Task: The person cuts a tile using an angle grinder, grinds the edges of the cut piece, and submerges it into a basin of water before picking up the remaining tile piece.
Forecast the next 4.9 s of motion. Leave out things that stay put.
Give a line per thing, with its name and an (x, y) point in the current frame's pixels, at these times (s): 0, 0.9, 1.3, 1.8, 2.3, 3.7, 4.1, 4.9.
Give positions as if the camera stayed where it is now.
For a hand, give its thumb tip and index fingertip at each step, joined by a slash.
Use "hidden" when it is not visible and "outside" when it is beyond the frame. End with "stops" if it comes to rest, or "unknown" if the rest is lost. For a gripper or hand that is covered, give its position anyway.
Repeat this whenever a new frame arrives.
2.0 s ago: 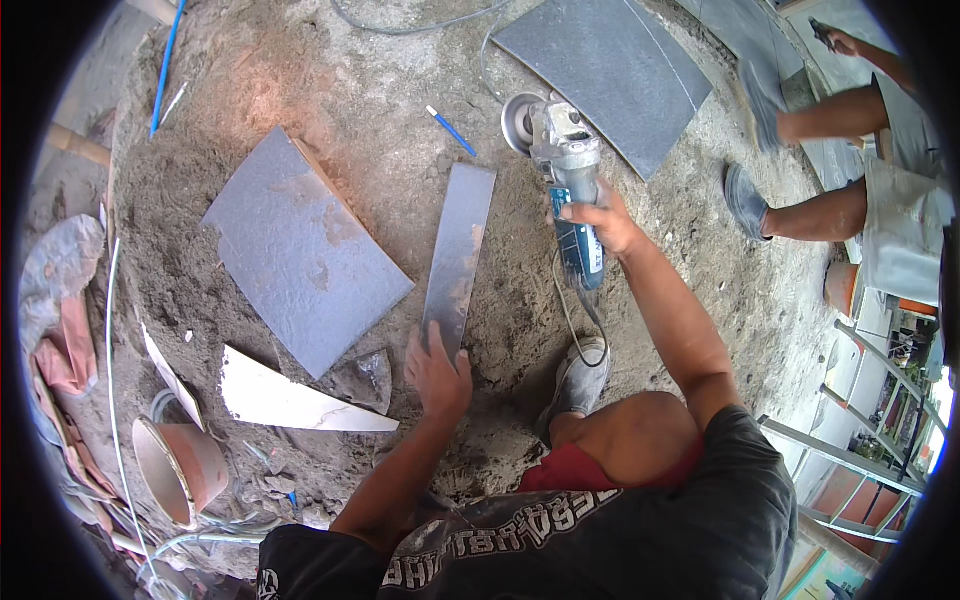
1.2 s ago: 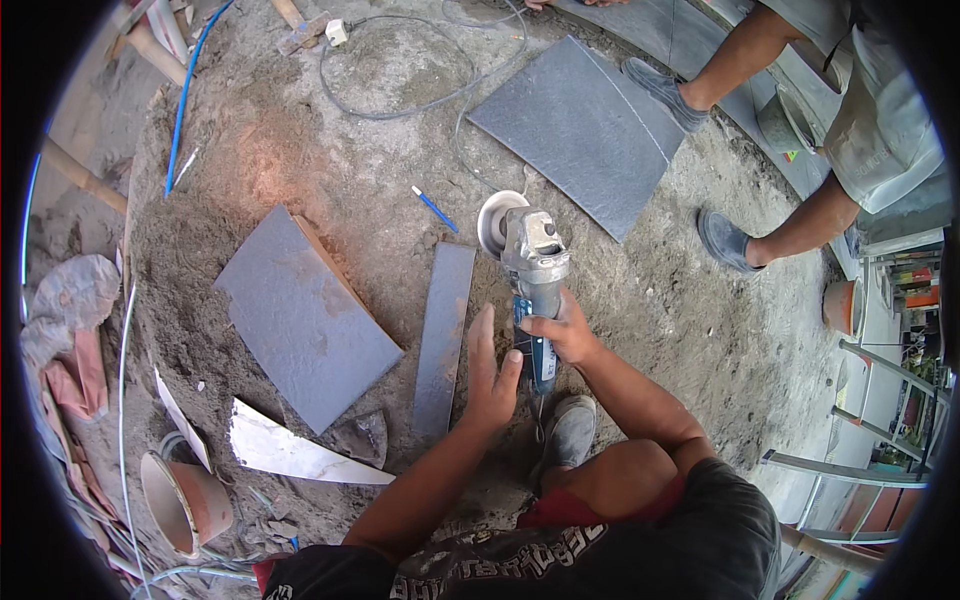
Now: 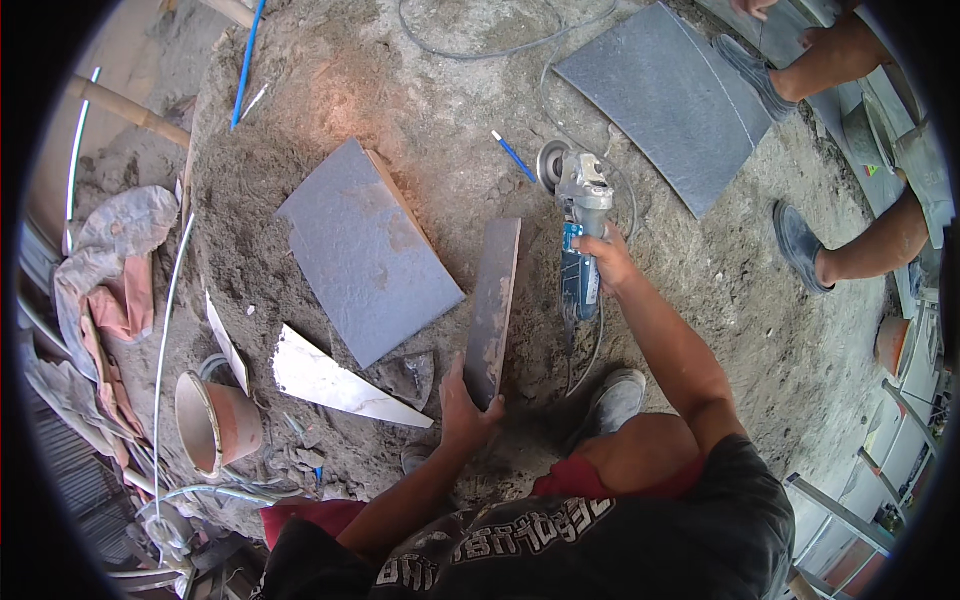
blue angle grinder: (579, 223) (478, 219) (472, 227) (469, 232) (461, 240) (762, 293) stops
narrow gray tile strip: (492, 310) (376, 309) (371, 302) (373, 287) (395, 257) (411, 276) hidden hidden
left hand: (497, 400)/(456, 355) (417, 410)/(360, 382) (414, 406)/(359, 375) (414, 392)/(358, 360) (418, 378)/(351, 338) (347, 356)/(396, 322) unknown
right hand: (575, 243)/(571, 220) (504, 192)/(474, 212) (516, 215)/(488, 232) (502, 253)/(514, 235) (511, 270)/(540, 236) (603, 281)/(623, 255) (682, 429)/(669, 444) unknown

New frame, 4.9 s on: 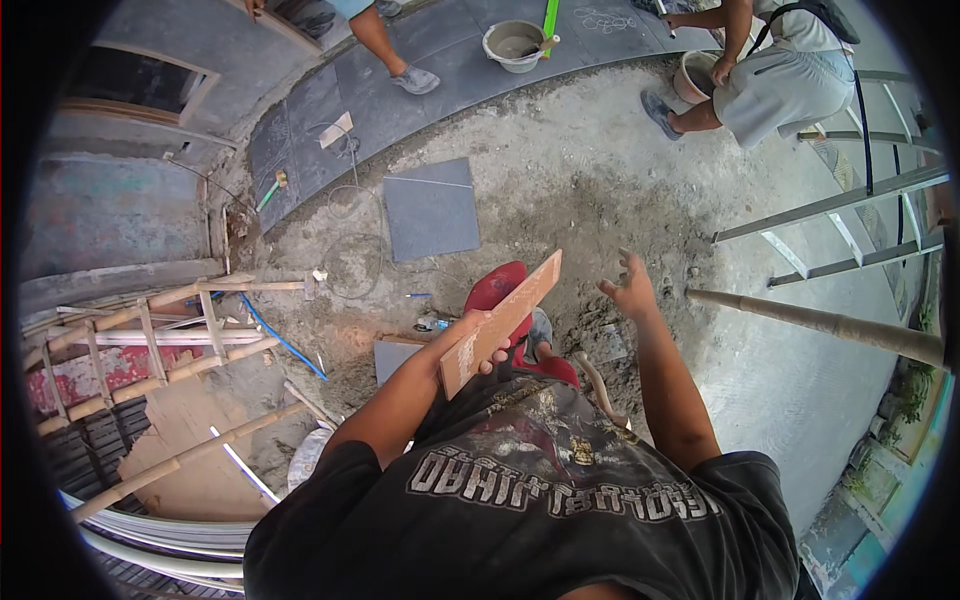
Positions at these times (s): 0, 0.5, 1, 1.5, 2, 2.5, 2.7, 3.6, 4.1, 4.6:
narrow gray tile strip: (501, 324) (574, 252) (703, 242) (755, 383) (754, 486) (776, 475) (812, 432) (843, 434) (844, 472) (855, 484)
left hand: (485, 314)/(506, 323) (575, 230)/(578, 269) (727, 123)/(713, 192) (814, 391)/(800, 383) (751, 524)/(779, 527) (805, 498)/(818, 509) (848, 452)/(857, 465) (868, 459)/(882, 445) (870, 490)/(879, 479) (891, 473)/(883, 462)
right hand: (601, 282)/(621, 256) (611, 292)/(633, 239) (653, 307)/(707, 298) (679, 379)/(722, 405) (688, 431)/(721, 465) (729, 423)/(740, 461) (744, 392)/(758, 438) (785, 429)/(807, 434) (787, 480)/(800, 486) (806, 509)/(805, 513)

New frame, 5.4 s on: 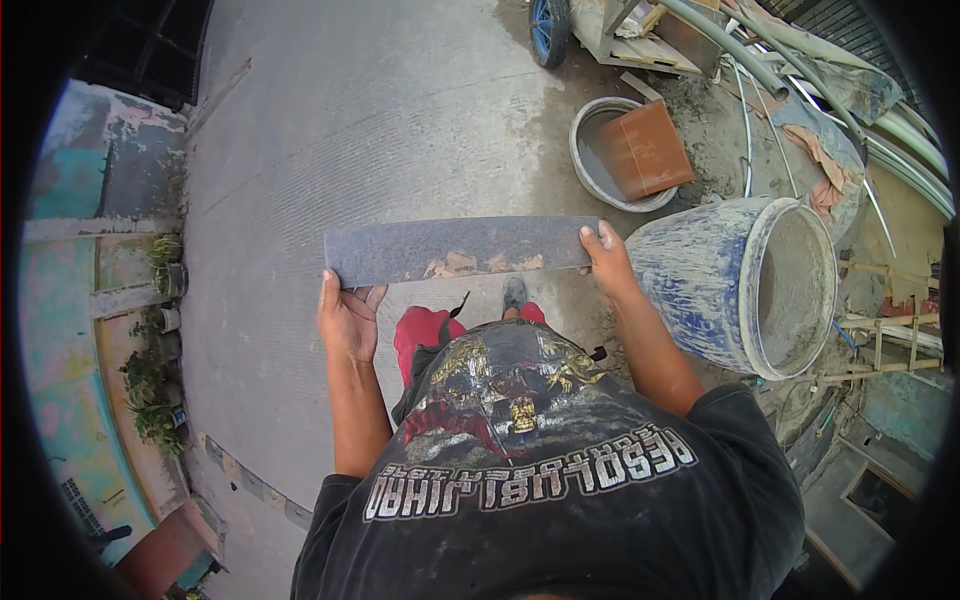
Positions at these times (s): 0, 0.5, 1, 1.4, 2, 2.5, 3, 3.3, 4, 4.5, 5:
narrow gray tile strip: (462, 247) (500, 92) (508, 61) (542, 118) (622, 168) (628, 182) (617, 184) (617, 184) hidden hidden hidden
left hand: (323, 275)/(343, 257) (398, 60)/(418, 64) (435, 27)/(451, 35) (483, 92)/(495, 103) (477, 202)/(478, 214) (487, 217)/(485, 228) (460, 206)/(456, 206) (397, 198)/(399, 195) (445, 142)/(446, 140) (493, 254)/(491, 252) (520, 270)/(522, 264)
right hand: (578, 234)/(572, 234) (604, 149)/(618, 147) (545, 118)/(582, 96) (561, 162)/(576, 127) (628, 193)/(640, 170) (620, 198)/(625, 175) (623, 224)/(635, 214) (543, 316)/(559, 327) (382, 311)/(378, 315) (404, 395)/(405, 390) (504, 443)/(498, 443)

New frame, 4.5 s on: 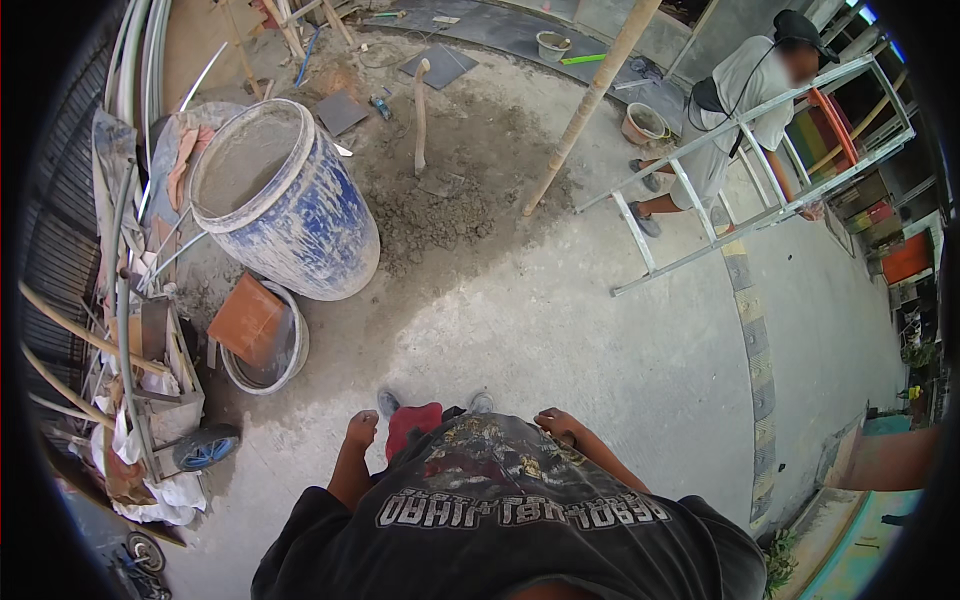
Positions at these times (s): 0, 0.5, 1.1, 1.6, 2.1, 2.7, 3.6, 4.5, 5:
wooden-handled hoe: (420, 127) (420, 127) (420, 127) (420, 127) (420, 127) (422, 135) (425, 146) (415, 147) (356, 130)
left hand: (374, 413)/(376, 414) (380, 381)/(377, 381) (426, 201)/(426, 207) (431, 163)/(440, 178) (478, 111)/(468, 122) (441, 82)/(435, 95) (429, 121)/(431, 136) (417, 113)/(413, 128) (373, 93)/(359, 112)
right hand: (533, 421)/(533, 421) (523, 308)/(532, 310) (544, 334)/(548, 341) (606, 203)/(606, 211) (578, 153)/(579, 161) (551, 93)/(553, 100) (493, 15)/(494, 18) (402, 50)/(402, 54) (405, 41)/(409, 44)

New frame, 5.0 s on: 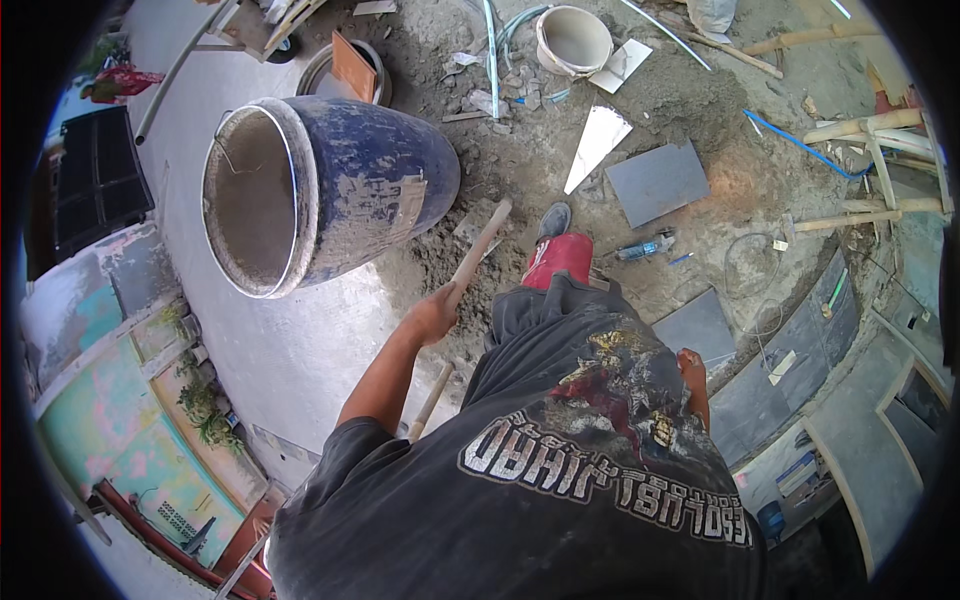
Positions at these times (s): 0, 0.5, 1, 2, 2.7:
wooden-handled hoe: (477, 252) (497, 156) (513, 95) (492, 79) (492, 79)
left hand: (453, 319)/(449, 284) (480, 203)/(475, 175) (483, 119)/(483, 96) (461, 279)/(458, 278) (612, 161)/(607, 143)
right hand: (677, 351)/(681, 348) (691, 351)/(696, 348) (648, 386)/(649, 387) (513, 396)/(509, 397) (631, 213)/(635, 221)

